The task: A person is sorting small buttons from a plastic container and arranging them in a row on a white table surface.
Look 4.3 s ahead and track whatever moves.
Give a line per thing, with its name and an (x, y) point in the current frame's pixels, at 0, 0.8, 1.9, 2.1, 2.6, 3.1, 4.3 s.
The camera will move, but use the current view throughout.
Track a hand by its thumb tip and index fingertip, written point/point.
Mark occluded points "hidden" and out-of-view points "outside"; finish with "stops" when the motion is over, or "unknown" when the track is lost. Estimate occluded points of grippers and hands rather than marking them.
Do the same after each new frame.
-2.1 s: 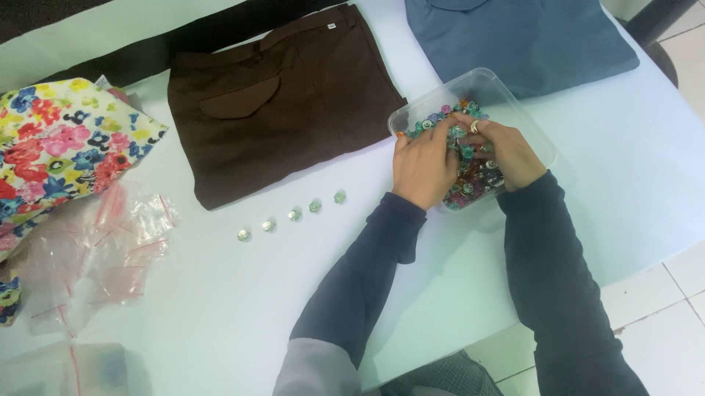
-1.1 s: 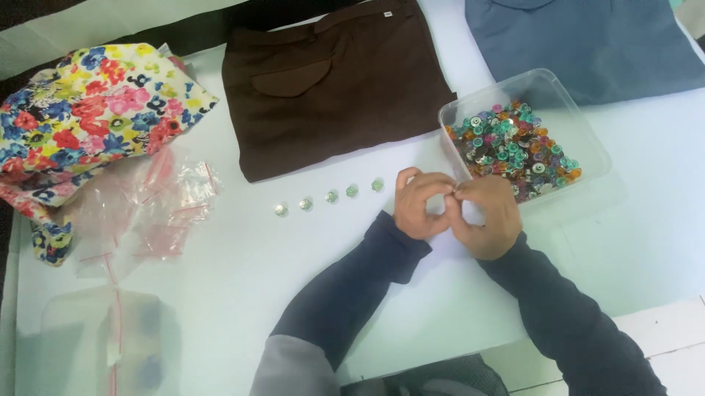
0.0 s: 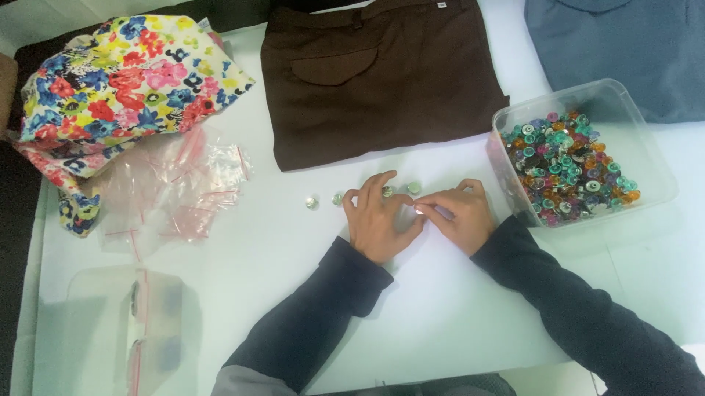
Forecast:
pale green shiny button: hidden hidden hidden hidden hidden (551, 157) (376, 219)
left hand: (420, 215)/(408, 206) (417, 216)/(408, 210) (529, 207)/(537, 194) (536, 193)/(543, 171) (524, 184)/(522, 178) (553, 166)/(549, 160) (371, 221)/(375, 217)
right hand: (418, 208)/(419, 204) (428, 206)/(423, 202) (613, 152)/(591, 128) (584, 154)/(570, 141) (531, 185)/(532, 172) (554, 156)/(553, 152) (400, 221)/(395, 212)

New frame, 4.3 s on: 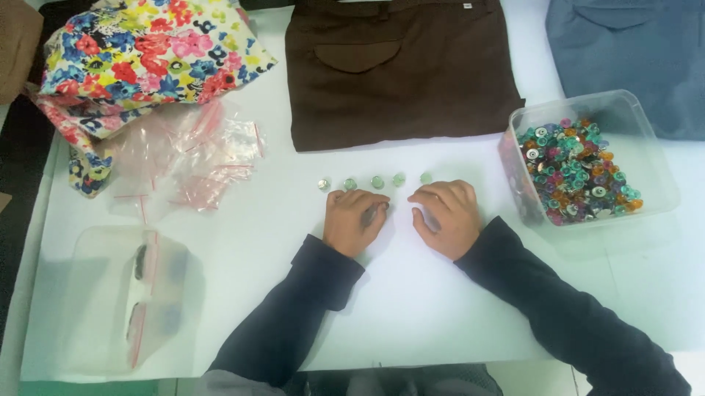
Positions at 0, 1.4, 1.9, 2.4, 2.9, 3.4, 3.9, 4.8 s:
pale green shiny button: (389, 205) (407, 201) (405, 201) (403, 201) (403, 201) (403, 201) (407, 202) (415, 204)
left hand: (384, 206)/(388, 203) (408, 208)/(403, 190) (403, 207)/(401, 198) (408, 207)/(402, 195) (405, 209)/(400, 197) (409, 215)/(401, 196) (404, 184)/(407, 177) (539, 189)/(542, 173)
right hand: (413, 208)/(409, 198) (426, 206)/(429, 193) (426, 204)/(428, 192) (424, 205)/(428, 192) (426, 208)/(428, 192) (424, 208)/(427, 193) (481, 197)/(473, 192) (591, 178)/(576, 162)

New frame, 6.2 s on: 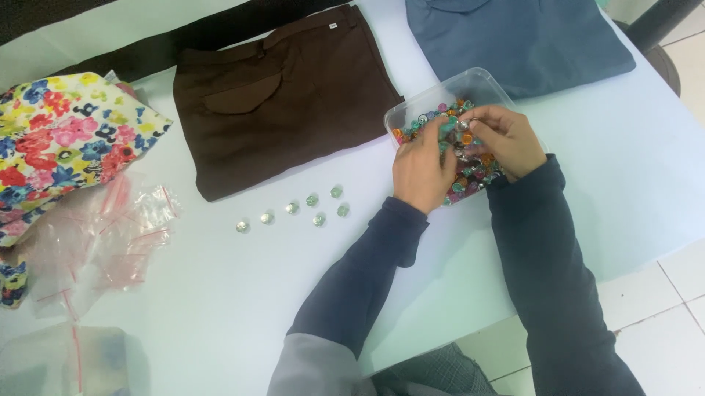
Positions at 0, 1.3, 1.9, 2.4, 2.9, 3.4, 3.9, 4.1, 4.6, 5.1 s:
pale green shiny button: hidden (451, 146) (363, 191) (307, 225) (308, 226) (302, 230) stops
left hand: (448, 150)/(444, 121) (450, 152)/(454, 136) (361, 190)/(363, 180) (303, 223)/(307, 226) (308, 225)/(306, 222) (314, 235)/(304, 221) stops
right hand: (470, 122)/(462, 114) (456, 137)/(456, 130) (373, 178)/(362, 184) (316, 226)/(315, 217) (328, 229)/(327, 220) stops

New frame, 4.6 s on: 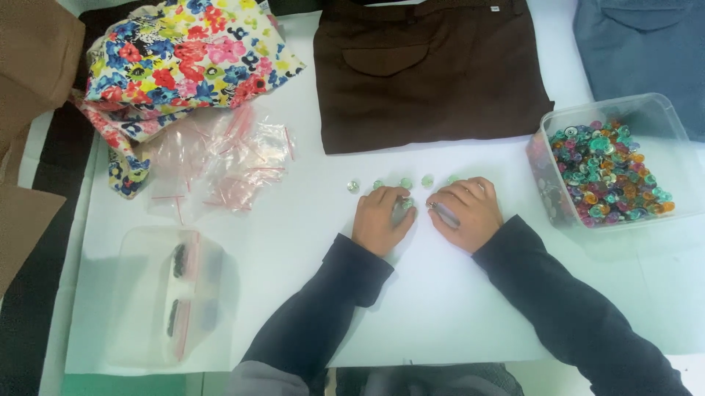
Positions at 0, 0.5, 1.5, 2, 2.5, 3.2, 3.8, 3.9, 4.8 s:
left hand: (412, 209)/(407, 197) (416, 212)/(409, 196) (604, 211)/(594, 182) (579, 198)/(584, 169) (599, 170)/(596, 157) (614, 168)/(626, 142) (631, 161)/(625, 159) (628, 160)/(621, 157) (605, 165)/(610, 154)
right hand: (427, 211)/(429, 202) (427, 212)/(429, 203) (604, 199)/(618, 156) (576, 191)/(591, 154) (609, 178)/(607, 141) (627, 157)/(626, 137) (613, 161)/(626, 135) (620, 159)/(634, 133) (607, 159)/(607, 150)

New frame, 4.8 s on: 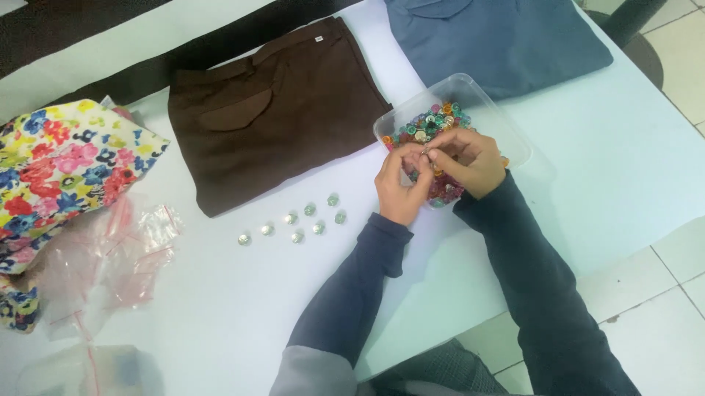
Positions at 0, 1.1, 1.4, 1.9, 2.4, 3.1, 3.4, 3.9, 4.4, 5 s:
pale green shiny button: (425, 155) (278, 246) (275, 246) (274, 246) (273, 246) (275, 246) (275, 244) stops
left hand: (426, 157)/(424, 148) (270, 247)/(275, 245) (271, 248)/(276, 242) (269, 246)/(270, 243) (279, 250)/(273, 242) (282, 253)/(275, 242) (299, 255)/(286, 245) (353, 254)/(347, 239) (438, 175)/(436, 153) (435, 182)/(420, 155)
right hand: (427, 151)/(425, 144) (295, 250)/(291, 238) (298, 244)/(294, 231) (299, 244)/(299, 236) (299, 244)/(298, 235) (300, 244)/(299, 233) (310, 238)/(306, 225) (356, 219)/(348, 219) (463, 129)/(453, 118) (439, 155)/(425, 133)

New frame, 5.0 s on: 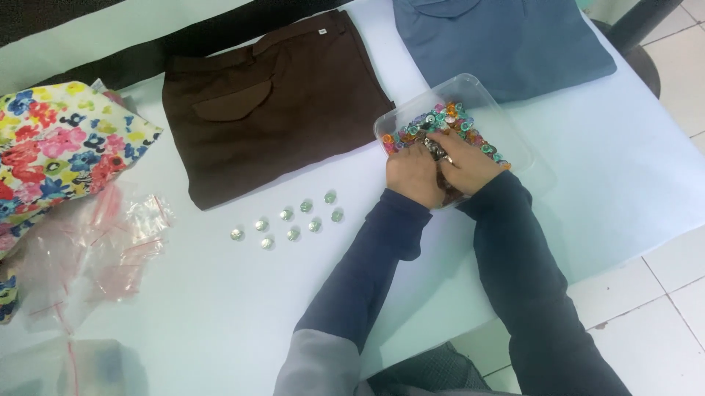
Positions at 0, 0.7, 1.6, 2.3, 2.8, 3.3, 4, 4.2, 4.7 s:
pale green shiny button: hidden hidden hidden hidden hidden (437, 154) (409, 187) (364, 220) (269, 249)
left hand: (436, 186)/(422, 157) (430, 170)/(427, 162) (435, 163)/(431, 161) (448, 165)/(432, 137) (444, 168)/(443, 139) (442, 159)/(438, 146) (405, 194)/(405, 195) (359, 222)/(359, 222) (265, 250)/(263, 253)
right hand: (443, 159)/(430, 135) (448, 155)/(432, 130) (460, 133)/(449, 127) (447, 142)/(438, 131) (435, 155)/(442, 147) (440, 150)/(438, 144) (409, 185)/(407, 184) (370, 217)/(363, 217) (282, 252)/(262, 246)

